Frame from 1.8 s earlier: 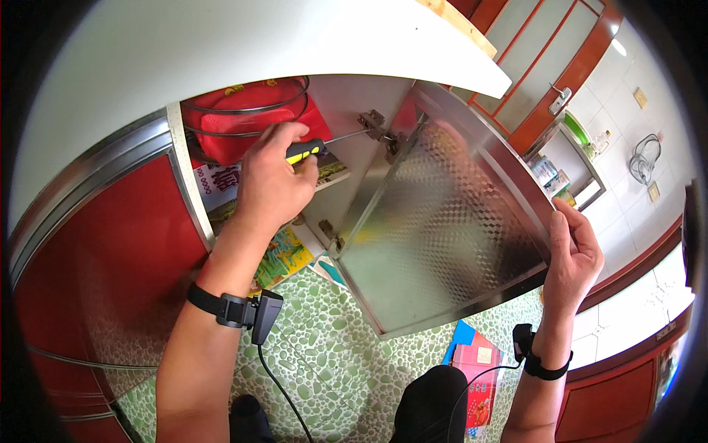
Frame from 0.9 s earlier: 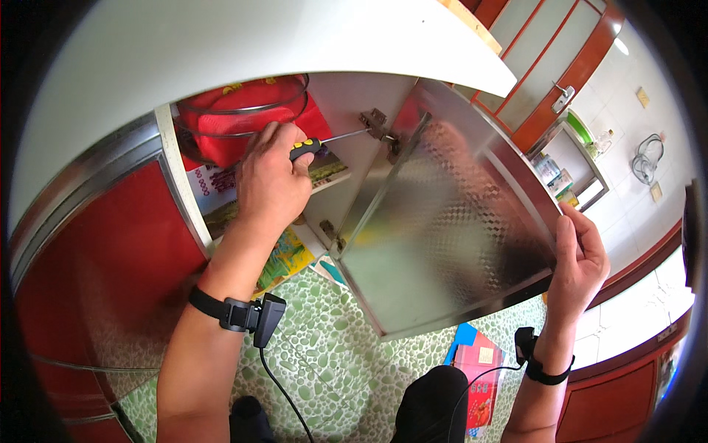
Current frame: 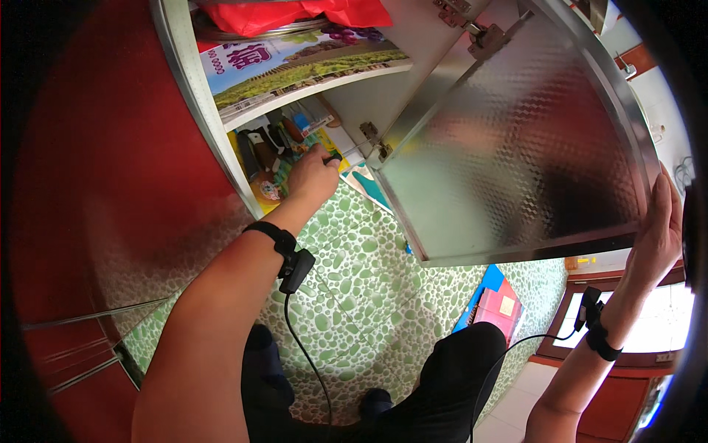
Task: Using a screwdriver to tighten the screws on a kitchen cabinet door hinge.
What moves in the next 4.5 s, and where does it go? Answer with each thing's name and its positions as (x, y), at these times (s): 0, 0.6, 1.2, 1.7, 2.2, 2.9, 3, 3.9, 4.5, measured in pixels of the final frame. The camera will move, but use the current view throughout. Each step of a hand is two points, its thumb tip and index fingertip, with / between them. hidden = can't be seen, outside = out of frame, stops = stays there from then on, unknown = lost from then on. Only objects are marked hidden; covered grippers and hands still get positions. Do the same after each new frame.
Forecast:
black and yellow screwdriver: (337, 158) (320, 234) (307, 305) (305, 274) (303, 245) (284, 237) stops
red metal-framed cabinet door: (525, 155) (579, 138) (382, 47) (391, 8) (349, 71) (332, 97) (334, 102) stops
left hand: (337, 161)/(326, 158) (307, 231)/(299, 233) (295, 297)/(287, 300) (309, 281)/(302, 283) (295, 228)/(299, 249) (273, 222)/(286, 234) stops
right hand: (663, 187)/(661, 171) (636, 269)/(662, 184) outside unknown

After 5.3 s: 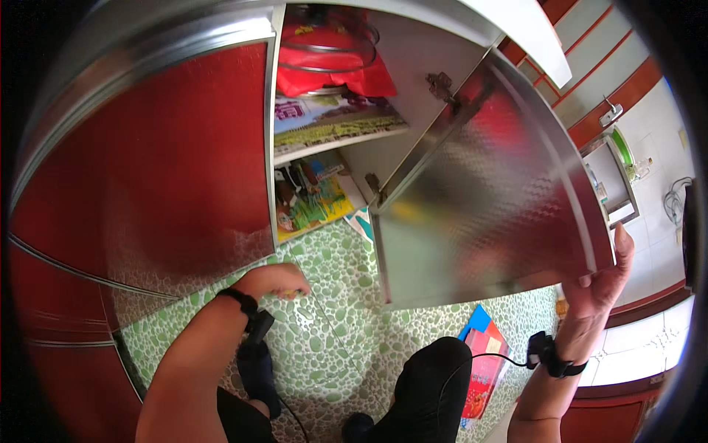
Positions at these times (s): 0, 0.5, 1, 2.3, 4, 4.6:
black and yellow screwdriver: (309, 293) (353, 210) (348, 206) (347, 201) stops
left hand: (305, 294)/(292, 297) (357, 211)/(349, 215) (351, 207)/(345, 207) (352, 204)/(346, 201) stops
right hand: (617, 226)/(599, 214) (634, 237)/(624, 222) (633, 231)/(625, 222) (637, 236)/(627, 228) (639, 237)/(631, 231) (641, 231)/(630, 223)

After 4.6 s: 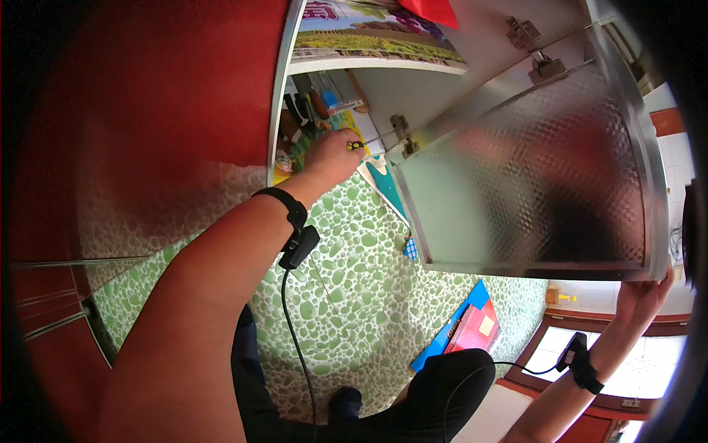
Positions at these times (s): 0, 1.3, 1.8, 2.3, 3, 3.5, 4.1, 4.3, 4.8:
black and yellow screwdriver: (358, 145) (357, 140) (359, 144) (358, 148) (359, 146) (295, 271) hidden hidden hidden
red metal-framed cabinet door: (540, 175) (540, 174) (540, 175) (539, 173) (542, 172) (649, 160) (565, 44) (588, 50) (437, 31)
left hand: (362, 152)/(357, 144) (357, 143)/(351, 141) (358, 139)/(347, 149) (362, 147)/(347, 151) (363, 147)/(351, 161) (302, 264)/(284, 263) (313, 262)/(292, 262) (311, 266)/(293, 264) (284, 241)/(272, 249)

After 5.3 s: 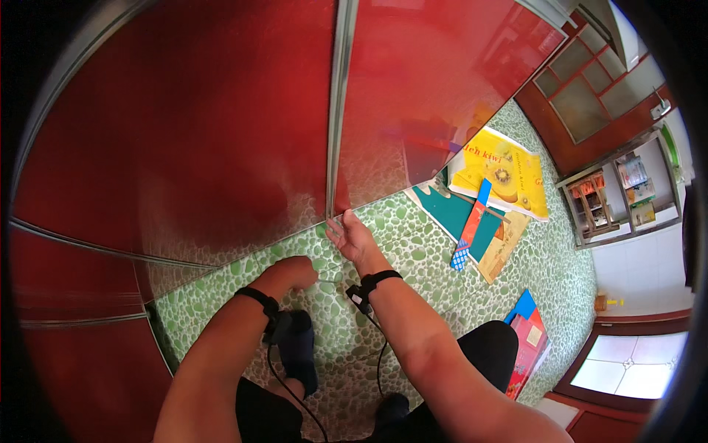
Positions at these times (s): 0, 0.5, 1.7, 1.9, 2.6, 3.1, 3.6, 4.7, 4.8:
black and yellow screwdriver: (316, 280) (309, 275) (341, 265) (383, 227) (450, 64) (455, 57) (451, 57) (455, 36) (464, 40)
red metal-framed cabinet door: (426, 94) (427, 95) (537, 186) (545, 176) (551, 168) (551, 168) (551, 167) (553, 186) (553, 187)
left hand: (312, 274)/(300, 287) (302, 271)/(291, 284) (340, 261)/(327, 268) (390, 223)/(374, 235) (450, 68)/(439, 67) (456, 63)/(447, 61) (453, 61)/(444, 61) (453, 33)/(445, 33) (466, 41)/(452, 36)
right hand: (346, 209)/(337, 207) (346, 208)/(337, 207) (429, 270)/(415, 273) (461, 273)/(449, 275) (483, 273)/(472, 275) (479, 278)/(469, 276) stops

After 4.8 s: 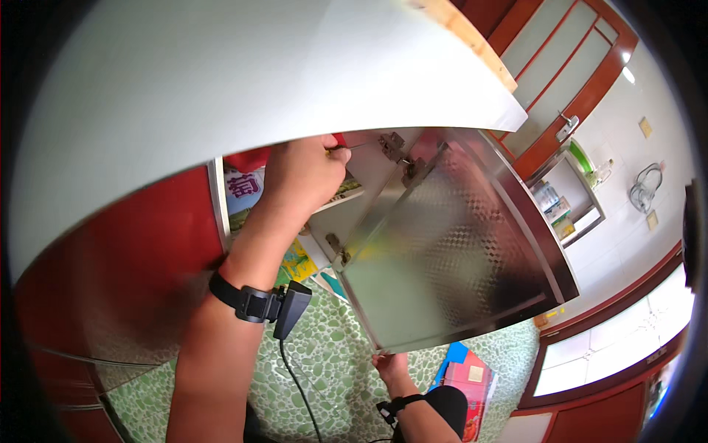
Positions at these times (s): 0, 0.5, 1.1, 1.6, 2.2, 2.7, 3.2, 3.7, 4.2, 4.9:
black and yellow screwdriver: (343, 150) (325, 151) (326, 148) (326, 149) (326, 148) (322, 164) (325, 250) (299, 257) stops
red metal-framed cabinet door: (456, 246) (430, 243) (431, 245) (434, 238) (433, 245) (437, 234) (453, 228) (457, 241) stops
left hand: (344, 152)/(333, 147) (333, 156)/(303, 148) (337, 143)/(307, 146) (334, 151)/(308, 157) (327, 142)/(302, 155) (329, 151)/(320, 174) (328, 246)/(315, 265) (300, 258)/(289, 261) stops
right hand: (395, 340)/(385, 344) (387, 340)/(381, 345) (392, 339)/(383, 342) (400, 335)/(387, 340) (400, 339)/(384, 343) (401, 332)/(390, 336) (405, 329)/(395, 333) stops

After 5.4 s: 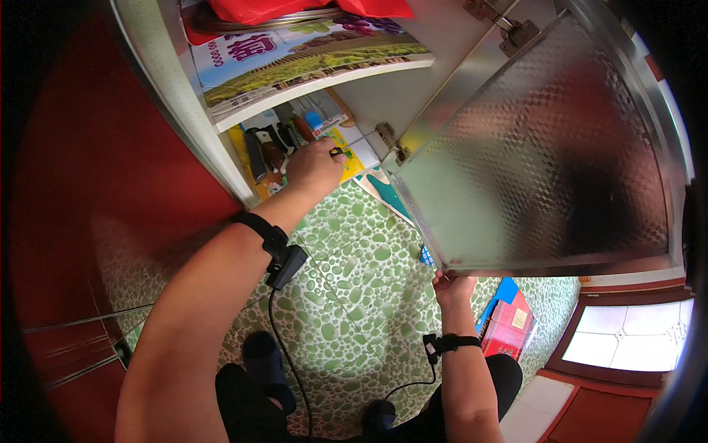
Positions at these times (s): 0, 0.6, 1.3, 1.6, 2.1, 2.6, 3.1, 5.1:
left hand: (341, 155)/(331, 154) (332, 155)/(324, 146) (333, 153)/(324, 146) (336, 156)/(325, 150) (335, 156)/(325, 151) (334, 156)/(325, 149) (333, 149)/(326, 138) (340, 144)/(326, 146)

